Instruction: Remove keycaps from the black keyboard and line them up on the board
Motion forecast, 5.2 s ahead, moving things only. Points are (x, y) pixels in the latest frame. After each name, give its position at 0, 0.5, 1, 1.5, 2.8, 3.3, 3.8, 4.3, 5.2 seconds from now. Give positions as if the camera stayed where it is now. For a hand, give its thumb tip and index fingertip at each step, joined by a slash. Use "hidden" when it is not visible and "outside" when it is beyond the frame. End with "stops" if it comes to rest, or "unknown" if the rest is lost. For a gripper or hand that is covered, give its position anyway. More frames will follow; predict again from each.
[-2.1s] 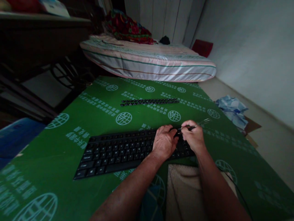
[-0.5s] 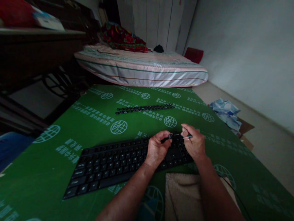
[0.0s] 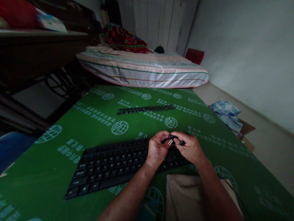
black-handled wire keycap puller: (181, 142) (179, 142) (176, 140) (176, 136) (178, 106) (178, 106) (180, 106) (202, 113) (186, 134)
black keycap: (170, 137) (170, 137) (170, 135) (170, 132) (175, 106) (174, 106) (175, 107) (178, 105) hidden
right hand: (176, 141)/(170, 136) (175, 142)/(168, 136) (173, 140)/(167, 138) (174, 136)/(169, 135) (176, 109)/(174, 107) (176, 109)/(174, 107) (176, 108)/(176, 106) (196, 108)/(194, 117) (176, 132)/(183, 142)

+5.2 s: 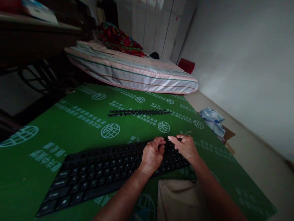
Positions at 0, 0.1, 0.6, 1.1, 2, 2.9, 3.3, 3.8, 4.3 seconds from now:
black-handled wire keycap puller: (179, 139) (178, 140) (180, 140) (179, 139) (182, 138) (193, 139) (179, 146) (177, 146) (181, 133)
black keycap: hidden hidden hidden hidden hidden (169, 140) (171, 140) (171, 140) (174, 131)
left hand: (162, 146)/(165, 141) (162, 146)/(165, 141) (162, 147)/(165, 141) (166, 150)/(169, 143) (170, 146)/(172, 144) (168, 140)/(170, 142) (169, 138)/(170, 141) (170, 139)/(169, 141) (168, 139)/(165, 134)
right hand: (169, 137)/(176, 147) (169, 138)/(176, 147) (170, 137)/(175, 146) (170, 140)/(173, 142) (175, 138)/(174, 137) (188, 132)/(184, 136) (173, 144)/(169, 138) (171, 144)/(167, 138) (174, 134)/(173, 131)

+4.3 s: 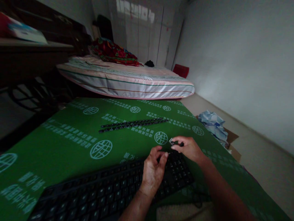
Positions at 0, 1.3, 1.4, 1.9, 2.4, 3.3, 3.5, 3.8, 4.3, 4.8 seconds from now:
black-handled wire keycap puller: (180, 144) (172, 119) (172, 119) (172, 119) (172, 119) (184, 115) (190, 124) (190, 147) (183, 153) (182, 153)
black keycap: (172, 144) (168, 121) (168, 121) (168, 121) (168, 121) (169, 119) hidden hidden hidden hidden
left hand: (166, 154)/(163, 148) (165, 160)/(165, 154) (165, 160)/(166, 154) (165, 160)/(166, 154) (165, 160)/(167, 156) (164, 160)/(167, 155) (164, 157)/(168, 155) stops
right hand: (172, 147)/(171, 143) (168, 123)/(169, 120) (168, 123)/(169, 121) (168, 123)/(168, 120) (168, 123)/(168, 120) (177, 112)/(178, 118) (182, 120)/(184, 128) (181, 143)/(180, 152) (173, 150)/(180, 161) (172, 152)/(178, 161)

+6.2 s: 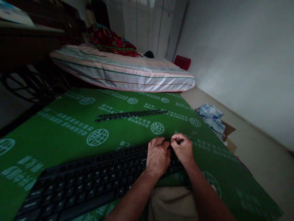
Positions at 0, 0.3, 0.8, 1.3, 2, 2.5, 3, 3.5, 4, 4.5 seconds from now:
black-handled wire keycap puller: (180, 141) (180, 142) (180, 144) (181, 145) (178, 147) (175, 145) (178, 133) (180, 137) (181, 138) (175, 142)
black keycap: hidden hidden hidden (165, 144) (167, 143) (165, 144) (165, 143) (166, 142) (166, 142) (161, 135)
left hand: (168, 150)/(170, 146) (166, 148)/(169, 145) (165, 147)/(169, 143) (166, 146)/(164, 144) (167, 147)/(166, 146) (167, 146)/(165, 145) (162, 149)/(168, 146) (167, 151)/(171, 147) (167, 145)/(170, 144) (159, 136)/(158, 136)
right hand: (172, 140)/(171, 140) (170, 140)/(170, 141) (169, 141)/(170, 146) (174, 143)/(170, 139) (169, 148)/(166, 145) (167, 148)/(165, 146) (169, 135)/(169, 136) (172, 139)/(171, 141) (172, 140)/(171, 142) (165, 142)/(162, 135)

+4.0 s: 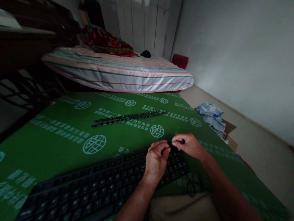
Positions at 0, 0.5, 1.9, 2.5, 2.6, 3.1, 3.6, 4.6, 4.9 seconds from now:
black-handled wire keycap puller: (182, 141) (176, 146) (180, 125) (178, 119) (178, 119) (173, 113) (172, 111) (174, 110) (185, 113)
black keycap: (167, 146) (161, 140) (174, 126) (174, 121) (173, 121) (169, 114) stops
left hand: (168, 150)/(171, 148) (159, 142)/(159, 141) (156, 139)/(158, 136) (156, 140)/(158, 139) (156, 140)/(159, 140) stops
right hand: (173, 144)/(173, 146) (166, 148)/(163, 140) (173, 128)/(173, 126) (174, 124)/(173, 121) (174, 123)/(172, 120) (169, 117)/(168, 114) (169, 115)/(168, 113) (169, 112)/(170, 112) (178, 110)/(180, 117)

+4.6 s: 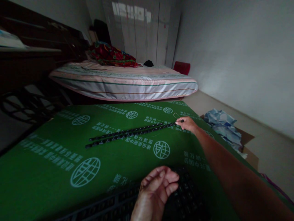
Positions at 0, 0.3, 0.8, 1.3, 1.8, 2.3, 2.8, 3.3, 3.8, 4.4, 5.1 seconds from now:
black-handled wire keycap puller: (181, 121) (195, 126) (199, 166) (190, 173) (193, 171) (195, 170) (202, 170) (203, 173) (206, 178) (217, 175) (202, 190)
black keycap: hidden hidden hidden hidden hidden hidden hidden hidden (182, 183) (183, 181) (179, 178)
left hand: (165, 174)/(167, 170) (166, 172)/(168, 169) (163, 176)/(164, 172) (161, 176)/(165, 173) (164, 177)/(166, 173) (185, 188)/(186, 181) (183, 187)/(188, 175) (187, 191)/(192, 184) (187, 190)/(191, 182) (186, 188)/(185, 180) (186, 186)/(180, 174)
right hand: (176, 123)/(177, 122) (187, 122)/(189, 130) (185, 163)/(190, 175) (179, 170)/(192, 184) (182, 173)/(183, 175) (187, 171)/(184, 168) (188, 169)/(187, 166) (186, 170)/(187, 172) (188, 173)/(190, 182) (207, 164)/(195, 167) (189, 186)/(180, 179)

